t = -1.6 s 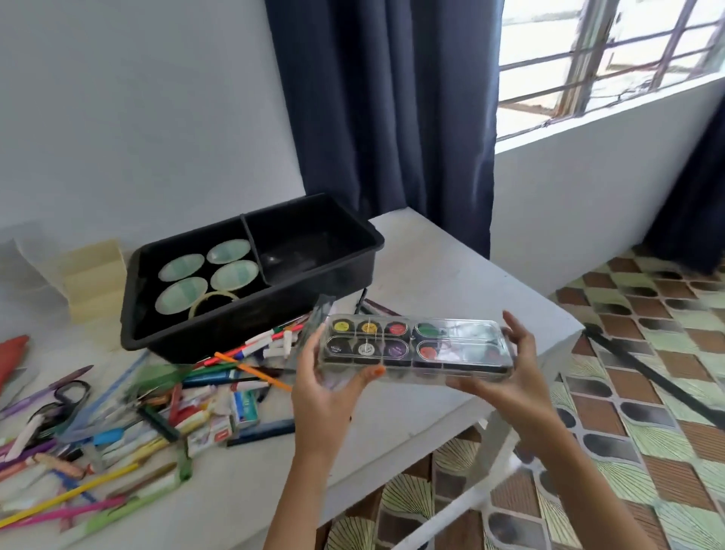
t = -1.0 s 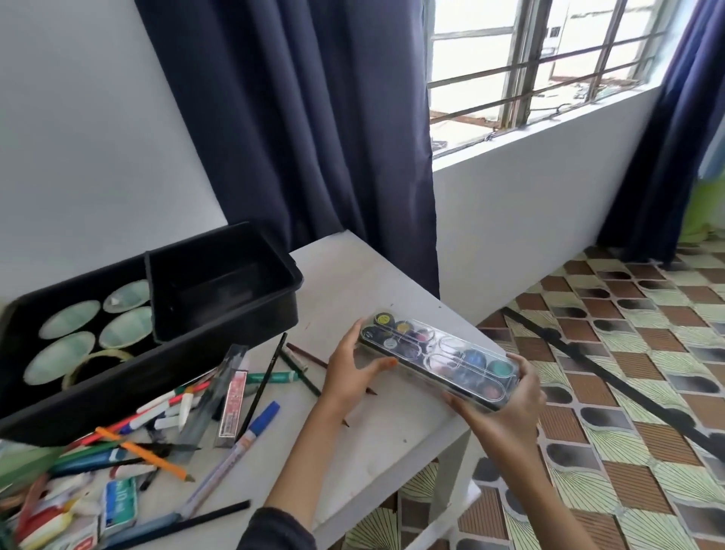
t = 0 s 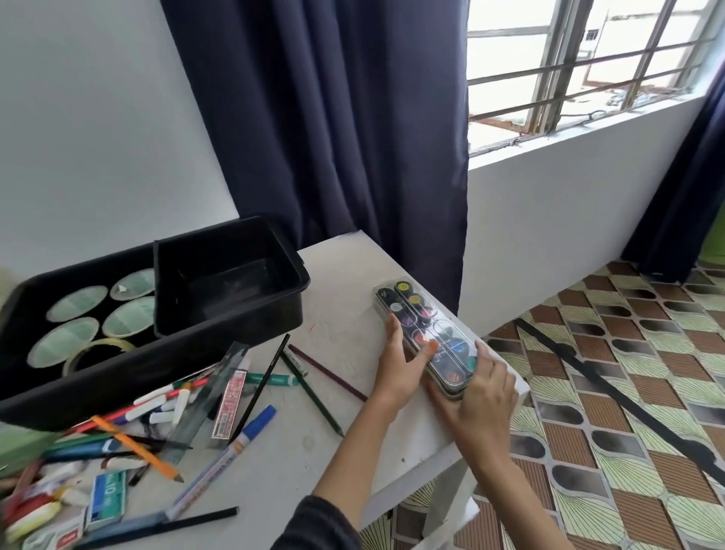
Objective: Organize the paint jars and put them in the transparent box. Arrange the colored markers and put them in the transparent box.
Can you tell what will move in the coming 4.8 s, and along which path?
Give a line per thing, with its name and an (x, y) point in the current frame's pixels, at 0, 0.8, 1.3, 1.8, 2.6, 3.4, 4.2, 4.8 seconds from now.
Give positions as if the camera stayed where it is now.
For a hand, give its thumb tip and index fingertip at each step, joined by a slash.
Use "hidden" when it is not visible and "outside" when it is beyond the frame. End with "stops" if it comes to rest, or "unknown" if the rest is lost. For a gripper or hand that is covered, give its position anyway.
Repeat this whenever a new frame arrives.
clear case of paint jars: (431, 337) (406, 316) stops
left hand: (438, 342)/(394, 314) outside outside outside outside outside outside outside
right hand: (427, 376)/(481, 345) (102, 473)/(81, 475) outside outside outside outside outside (93, 496)/(89, 478)

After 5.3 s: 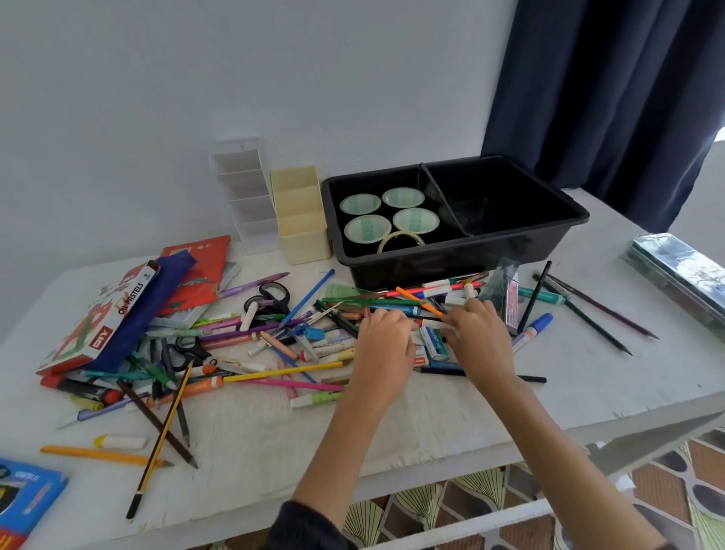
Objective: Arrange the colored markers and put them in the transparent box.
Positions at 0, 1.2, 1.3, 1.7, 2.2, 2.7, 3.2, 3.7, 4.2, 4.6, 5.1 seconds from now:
red oil pastel: hidden (417, 397) (416, 411) (407, 415) (405, 416) (404, 412) (405, 409) (409, 411) stops
orange oil pastel: hidden (371, 389) (365, 403) (372, 432) (385, 424) (392, 416) (392, 407) (396, 413) (400, 419) stops
ochre oil pastel: (469, 290) (469, 290) (469, 290) (469, 290) (469, 290) (469, 290) (469, 290) (469, 290) (469, 296) (477, 286) (490, 287)
left hand: (415, 329)/(419, 313) (373, 370)/(373, 350) (367, 386)/(367, 373) (380, 430)/(377, 421) (407, 452)/(406, 426) (414, 453)/(411, 420) (404, 432)/(409, 409) (423, 380)/(425, 373) (451, 301)/(453, 296) (463, 296)/(469, 282) (462, 292)/(463, 280)
right hand: (441, 324)/(444, 307) (434, 381)/(425, 370) (426, 400)/(417, 388) (420, 437)/(408, 417) (413, 441)/(399, 426) (423, 433)/(407, 420) (411, 427)/(401, 412) (429, 378)/(423, 375) (462, 294)/(472, 294) (480, 288)/(482, 290) (499, 292)/(500, 286)

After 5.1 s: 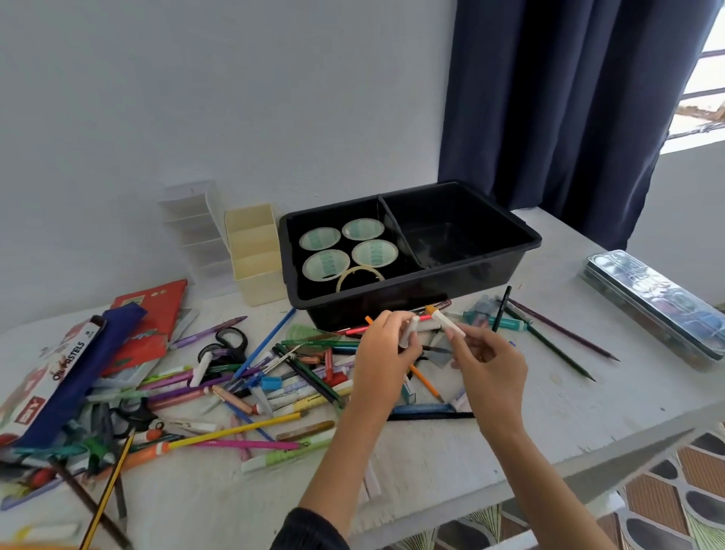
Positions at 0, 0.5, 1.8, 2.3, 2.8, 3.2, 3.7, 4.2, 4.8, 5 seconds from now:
ochre oil pastel: (445, 322) (391, 416) (327, 488) (327, 495) (327, 503) stops
black oil pastel: (408, 331) (341, 403) (320, 479) hidden hidden hidden (325, 479) stops
blue oil pastel: hidden hidden hidden hidden hidden (419, 327) (421, 322) (396, 370) (327, 466) (318, 478)
dark blue oil pastel: hidden hidden hidden hidden hidden (404, 326) (401, 322) (347, 378) (276, 475) (297, 498)
left hand: (417, 330)/(418, 317) (348, 402)/(348, 387) (327, 519)/(344, 490) (338, 477)/(346, 459) (380, 354)/(383, 337) (404, 326)/(406, 312) (411, 314)/(408, 299) (328, 368)/(318, 350) (260, 486)/(257, 472) (282, 511)/(283, 487)
right hand: (452, 329)/(455, 322) (389, 409)/(389, 393) (359, 503)/(341, 494) (358, 490)/(344, 479) (415, 360)/(408, 347) (432, 321)/(426, 313) (422, 325)/(420, 312) (387, 372)/(382, 357) (333, 472)/(324, 463) (332, 510)/(313, 498)

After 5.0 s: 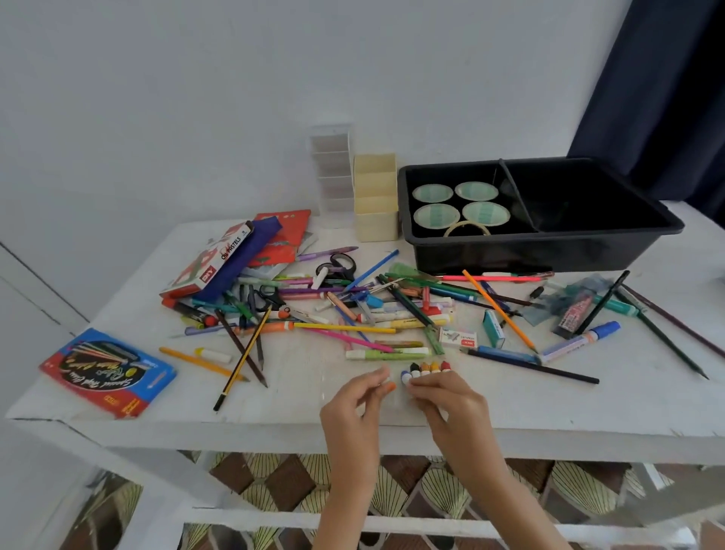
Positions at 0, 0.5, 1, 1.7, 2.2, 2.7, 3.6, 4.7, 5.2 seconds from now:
dark blue oil pastel: (389, 386) (396, 382) (396, 373) hidden hidden hidden (396, 379) stops
dark green oil pastel: hidden hidden hidden hidden hidden hidden (508, 269) (439, 343) (411, 390)
neon red pencil: (489, 278) (489, 278) (489, 278) (489, 278) (489, 278) (485, 287) (534, 289) (515, 286) (515, 286)
left hand: (383, 384)/(386, 367) (393, 411)/(400, 384) (394, 398)/(404, 380) (458, 307)/(462, 304) (519, 263)/(520, 264) (501, 280)/(511, 272) (535, 285)/(530, 283) (419, 349)/(425, 342) (374, 388)/(372, 357)
right hand: (416, 402)/(405, 386) (419, 412)/(405, 393) (411, 406)/(401, 393) (486, 326)/(479, 312) (562, 307)/(552, 295) (588, 323)/(580, 309) (546, 319)/(543, 298) (439, 357)/(438, 356) (404, 396)/(409, 378)

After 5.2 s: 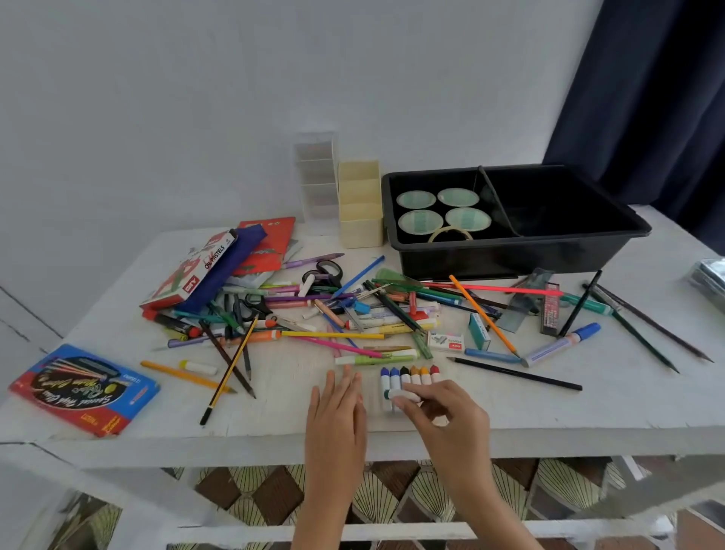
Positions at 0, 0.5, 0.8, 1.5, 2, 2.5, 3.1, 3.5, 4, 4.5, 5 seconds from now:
dark green oil pastel: (401, 395) (374, 388) stops
white oil pastel: (307, 285) (307, 285) (307, 285) (307, 285) (279, 289) (244, 295) (287, 345) (357, 350) (356, 392) (364, 386) (363, 383)
yellow oil pastel: (198, 367) (198, 367) (198, 367) (198, 367) (198, 367) (204, 361) (213, 351) (220, 344) (336, 391) (342, 392) (344, 384)
left hand: (364, 394)/(361, 363) (359, 396)/(359, 376) (361, 397)/(364, 379) (283, 330)/(291, 317) (239, 322)/(246, 312) (210, 370)/(220, 354) (191, 378)/(197, 344) (200, 339)/(207, 318) (339, 421)/(355, 391) (345, 425)/(357, 396) (349, 411)/(363, 392)
right hand: (395, 401)/(399, 383) (385, 422)/(379, 410) (375, 408)/(373, 406) (316, 326)/(307, 317) (307, 300)/(295, 288) (242, 295)/(234, 281) (298, 328)/(295, 318) (371, 340)/(370, 326) (376, 409)/(359, 391) (368, 446)/(358, 410) (377, 417)/(359, 399)

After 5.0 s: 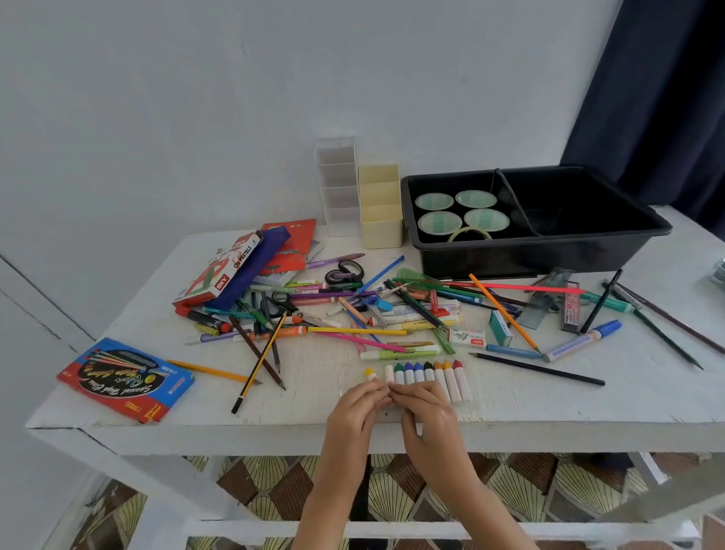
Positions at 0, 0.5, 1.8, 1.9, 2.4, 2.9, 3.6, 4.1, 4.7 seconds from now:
light green oil pastel: hidden hidden hidden hidden hidden (386, 290) (371, 385) (370, 377) hidden
left hand: (377, 402)/(390, 384) (384, 391)/(382, 380) (355, 314)/(362, 312) (349, 309)/(356, 306) (342, 310)/(350, 308) (341, 337)/(348, 334) (362, 396)/(365, 374) (363, 405)/(365, 376) (367, 402)/(367, 377)
right hand: (403, 409)/(386, 391) (404, 409)/(387, 388) (393, 295)/(383, 289) (384, 281)/(379, 282) (389, 282)/(386, 277) (392, 286)/(388, 280) (377, 419)/(366, 400) (375, 407)/(364, 399) (369, 387)/(375, 378)

